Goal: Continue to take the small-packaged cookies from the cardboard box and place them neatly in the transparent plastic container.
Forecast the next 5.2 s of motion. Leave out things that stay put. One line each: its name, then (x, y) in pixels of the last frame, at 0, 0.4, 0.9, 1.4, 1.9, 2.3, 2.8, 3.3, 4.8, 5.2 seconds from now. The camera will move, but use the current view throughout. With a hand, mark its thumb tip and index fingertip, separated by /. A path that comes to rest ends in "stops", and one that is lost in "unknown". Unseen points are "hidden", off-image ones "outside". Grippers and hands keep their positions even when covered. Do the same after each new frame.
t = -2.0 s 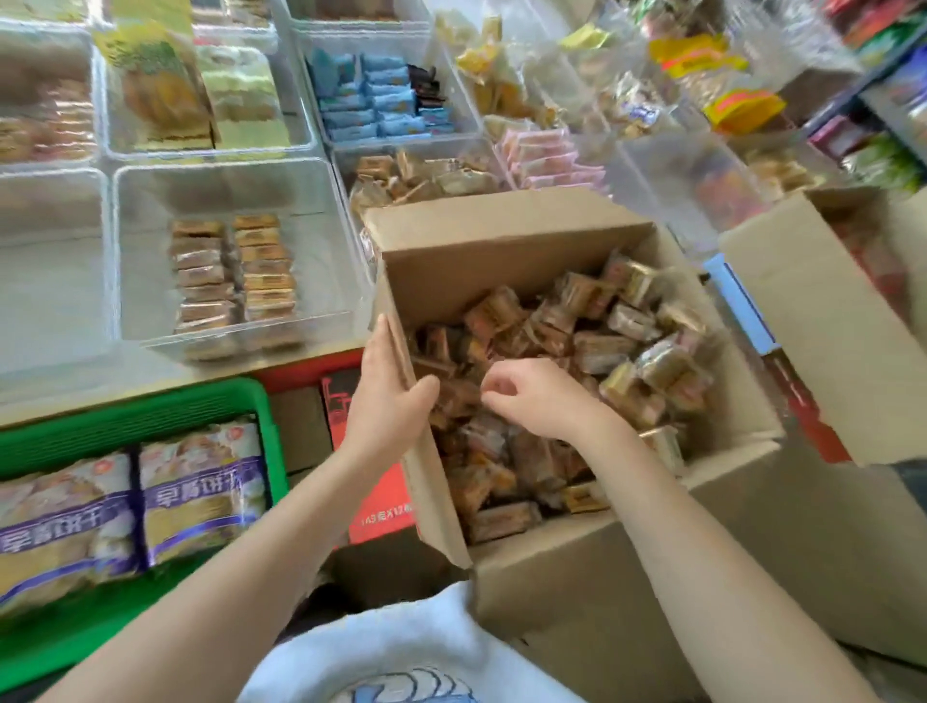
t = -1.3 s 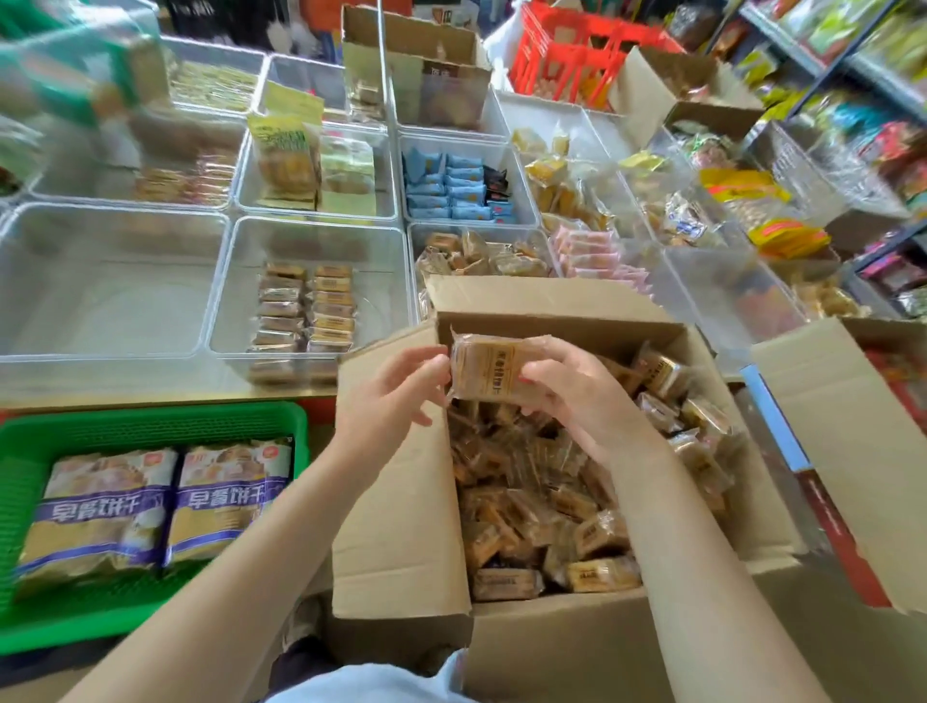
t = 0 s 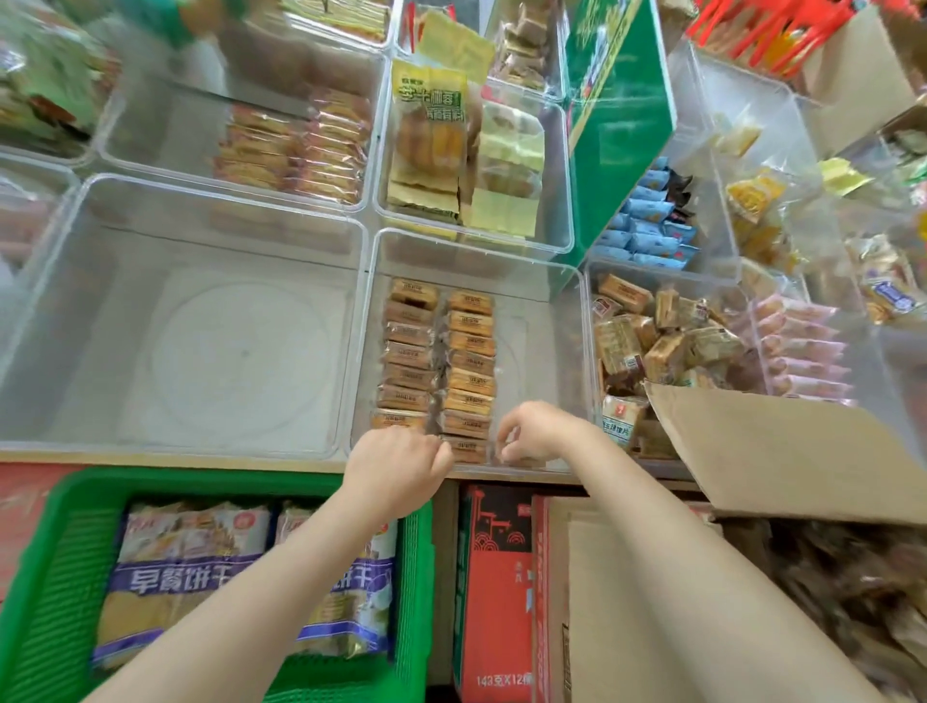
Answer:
open cardboard box of cookies: (789, 558) (789, 558) (789, 558) (770, 633) (801, 623) stops
small wrapped cookie pack: hidden hidden hidden (659, 629) (848, 655) (617, 434) (505, 426) (516, 429) stops
small wrapped cookie pack: hidden hidden hidden hidden hidden hidden hidden hidden (829, 620) (642, 542)
left hand: (445, 436)/(419, 467) (444, 435)/(422, 464) (699, 615)/(684, 562) (761, 663)/(698, 557) outside/(825, 627) (531, 467)/(509, 422) (448, 450)/(417, 453) (446, 440)/(424, 444) outside (678, 558)/(658, 550)
right hand: (506, 456)/(499, 446) (496, 445)/(497, 431) (878, 565)/(854, 581) (684, 688)/(665, 593) (909, 658)/(874, 606) (627, 456)/(640, 426) (527, 417)/(512, 419) (550, 375)/(532, 372) (920, 645)/(855, 639) (736, 556)/(691, 527)

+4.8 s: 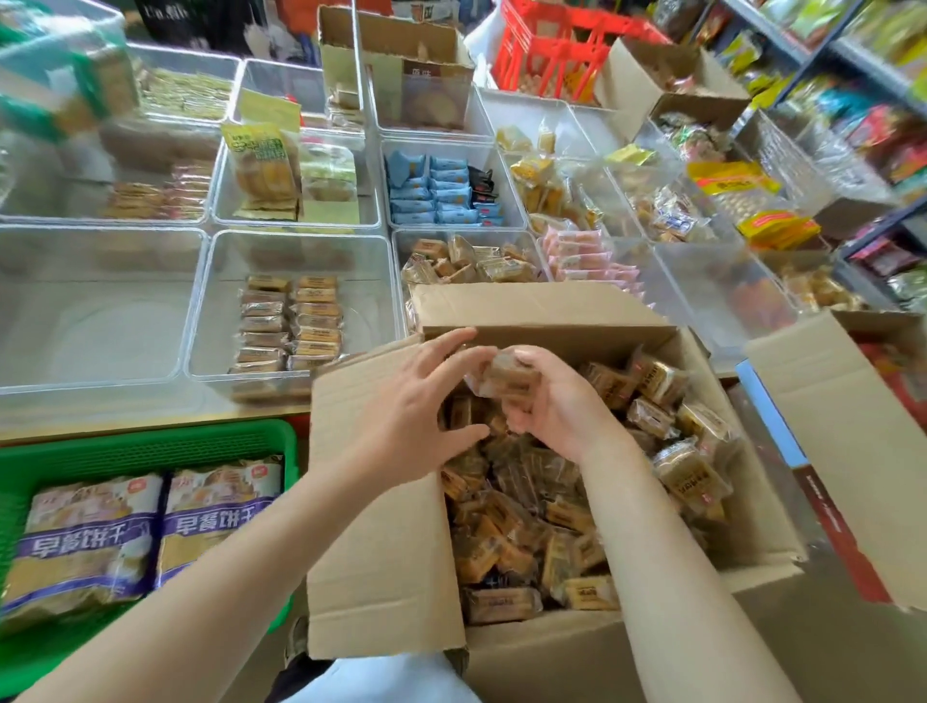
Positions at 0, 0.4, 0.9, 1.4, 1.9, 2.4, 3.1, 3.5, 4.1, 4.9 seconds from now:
open cardboard box of cookies: (572, 471) (572, 471) (572, 471) (572, 471) (572, 471) (575, 464) (580, 465) (580, 465) (615, 438) (615, 438)
small wrapped cookie pack: (507, 377) (350, 340) (334, 300) (351, 352) (359, 347) stops
small wrapped cookie pack: hidden hidden hidden hidden hidden hidden (477, 414) (492, 383) (319, 322) (352, 339)
left hand: (484, 421)/(492, 347) (319, 309)/(326, 320) (256, 339)/(242, 319) (255, 347)/(250, 348) (347, 359)/(357, 357) (476, 417)/(469, 433) (459, 411)/(461, 369) (447, 404)/(428, 347) (304, 316)/(301, 301) (269, 351)/(265, 367)
right hand: (516, 348)/(488, 362) (351, 298)/(350, 306) (332, 293)/(329, 282) (353, 345)/(350, 348) (388, 293)/(379, 304) (532, 378)/(548, 363) (477, 435)/(492, 402) (510, 371)/(481, 387) (317, 325)/(317, 312) (363, 330)/(356, 327)

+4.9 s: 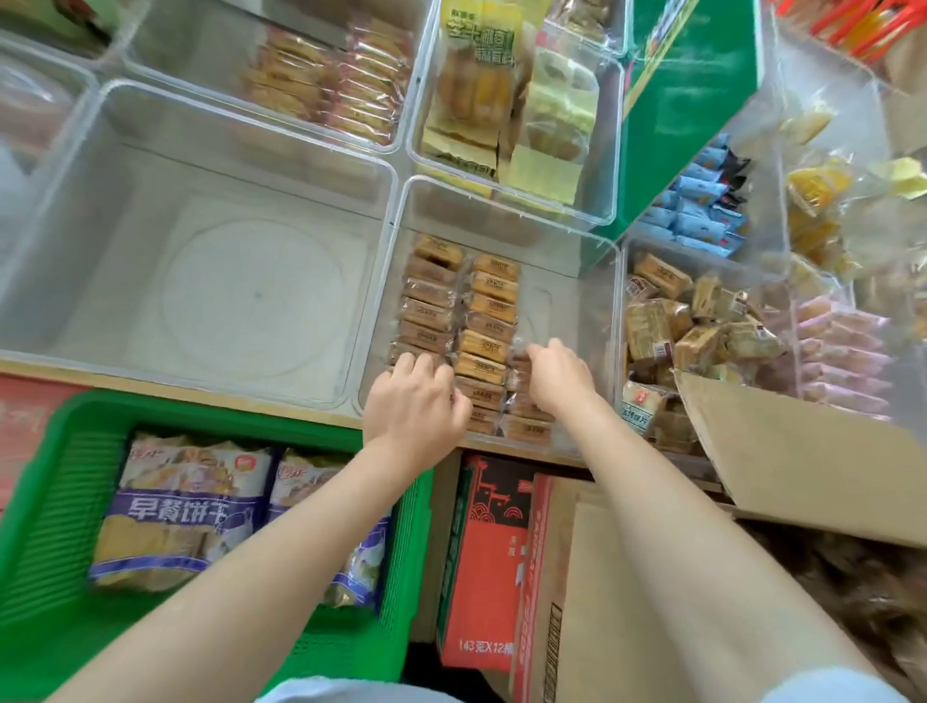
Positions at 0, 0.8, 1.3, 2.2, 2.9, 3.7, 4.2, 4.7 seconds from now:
open cardboard box of cookies: (797, 573) (738, 606) (720, 588) (772, 591) (772, 591) (772, 591) (752, 611) (784, 646)
small wrapped cookie pack: hidden hidden hidden (619, 536) (525, 336) (535, 337) stops
left hand: (453, 390)/(433, 396) (766, 699)/(722, 567) outside/(738, 622) (645, 578)/(649, 508) (441, 393)/(427, 394) (602, 528)/(600, 475) outside/(712, 609) outside/(698, 625)
right hand: (553, 371)/(537, 354) (902, 626)/(858, 612) outside/(672, 620) (667, 592)/(656, 538) (555, 329)/(543, 316) (723, 439)/(704, 427) outside outside

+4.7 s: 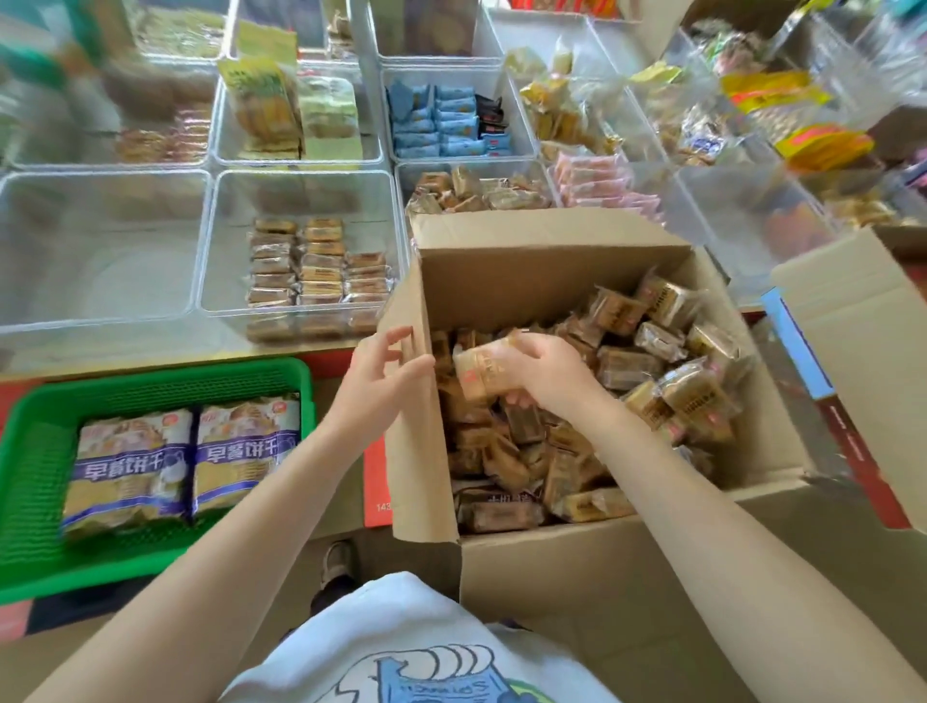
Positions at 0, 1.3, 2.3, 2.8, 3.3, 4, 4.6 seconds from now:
open cardboard box of cookies: (587, 384) (437, 263) (580, 383) (582, 387) (608, 379) stops
small wrapped cookie pack: (485, 371) (354, 243) (364, 245) stops
small wrapped cookie pack: hidden hidden hidden (478, 438) (437, 294) (360, 200) (358, 236)
left hand: (433, 353)/(415, 326) (264, 284)/(263, 293) (455, 353)/(417, 303) (449, 366)/(422, 319) (409, 297)/(409, 256) (283, 271)/(279, 280) (279, 272)/(272, 292)
right hand: (493, 342)/(490, 356) (356, 227)/(357, 226) (479, 324)/(473, 331) (497, 466)/(473, 426) (439, 246)/(412, 277) (343, 189)/(354, 185) (336, 223)/(340, 223)

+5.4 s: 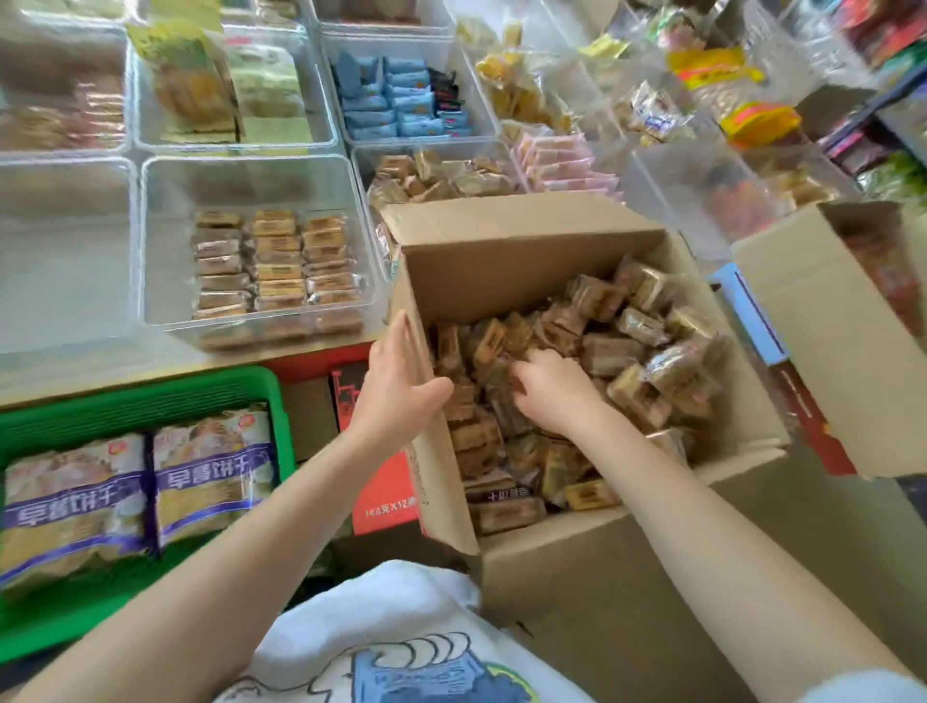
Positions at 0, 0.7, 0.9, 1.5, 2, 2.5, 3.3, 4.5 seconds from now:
open cardboard box of cookies: (565, 377) (557, 367) (576, 345) (576, 345) (576, 345) (576, 345) (576, 345) (562, 375)
small wrapped cookie pack: hidden (536, 372) (529, 342) (316, 270) (309, 180) (307, 205) (316, 219) (320, 215)
left hand: (447, 384)/(406, 308) (440, 378)/(409, 322) (443, 339)/(436, 328) (283, 261)/(283, 240) (227, 275)/(225, 263) (228, 286)/(228, 304) (230, 284)/(229, 304) (445, 380)/(403, 307)
right hand: (516, 385)/(516, 374) (545, 351)/(544, 341) (555, 311)/(534, 298) (320, 238)/(325, 229) (307, 180)/(319, 171) (326, 194)/(319, 188) (310, 205)/(323, 207) (543, 415)/(555, 410)

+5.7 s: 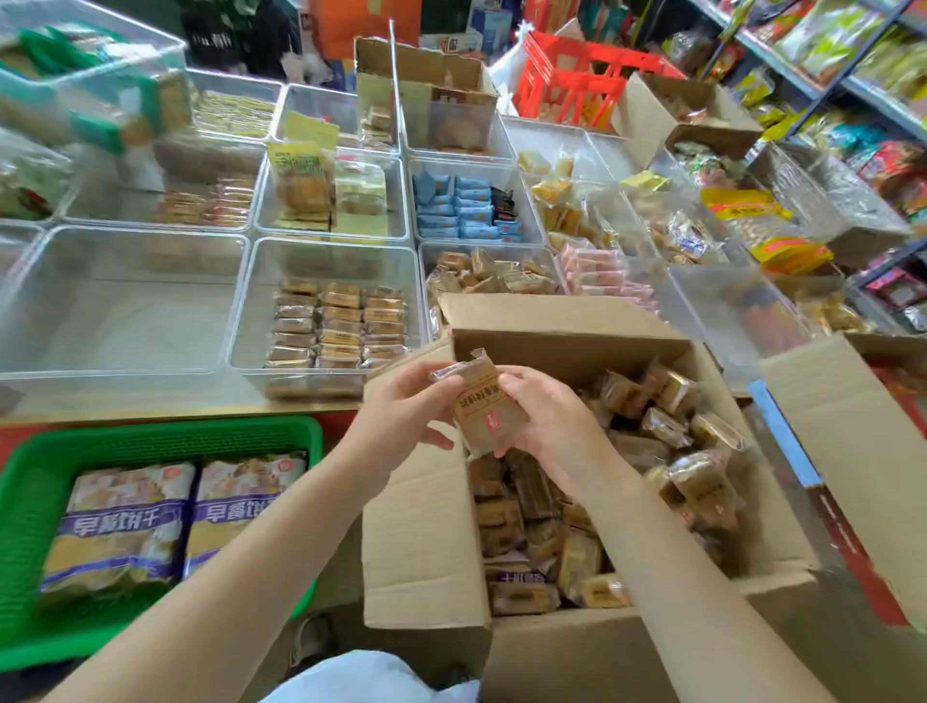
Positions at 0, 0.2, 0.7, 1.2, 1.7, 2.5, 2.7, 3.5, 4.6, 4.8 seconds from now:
open cardboard box of cookies: (594, 464) (594, 464) (594, 464) (594, 464) (594, 464) (594, 464) (594, 464) (594, 464) (569, 457) (571, 457)
small wrapped cookie pack: (482, 406) (381, 373) (290, 340) (271, 363) stops
small wrapped cookie pack: hidden hidden hidden hidden hidden (476, 422) (349, 372) (271, 355) (332, 371) (332, 371)
left hand: (457, 374)/(466, 367) (355, 357)/(363, 340) (241, 412)/(215, 349) (242, 382)/(228, 344) (479, 467)/(492, 428) (451, 415)/(455, 388) (337, 376)/(343, 341) (239, 414)/(215, 347) (547, 509)/(541, 484) (548, 507)/(540, 497)
right hand: (503, 374)/(480, 375) (392, 370)/(390, 353) (287, 336)/(288, 321) (266, 346)/(271, 343) (525, 431)/(521, 438) (500, 386)/(462, 409) (360, 381)/(361, 365) (274, 347)/(278, 346) (613, 500)/(622, 475) (604, 477)/(617, 477)

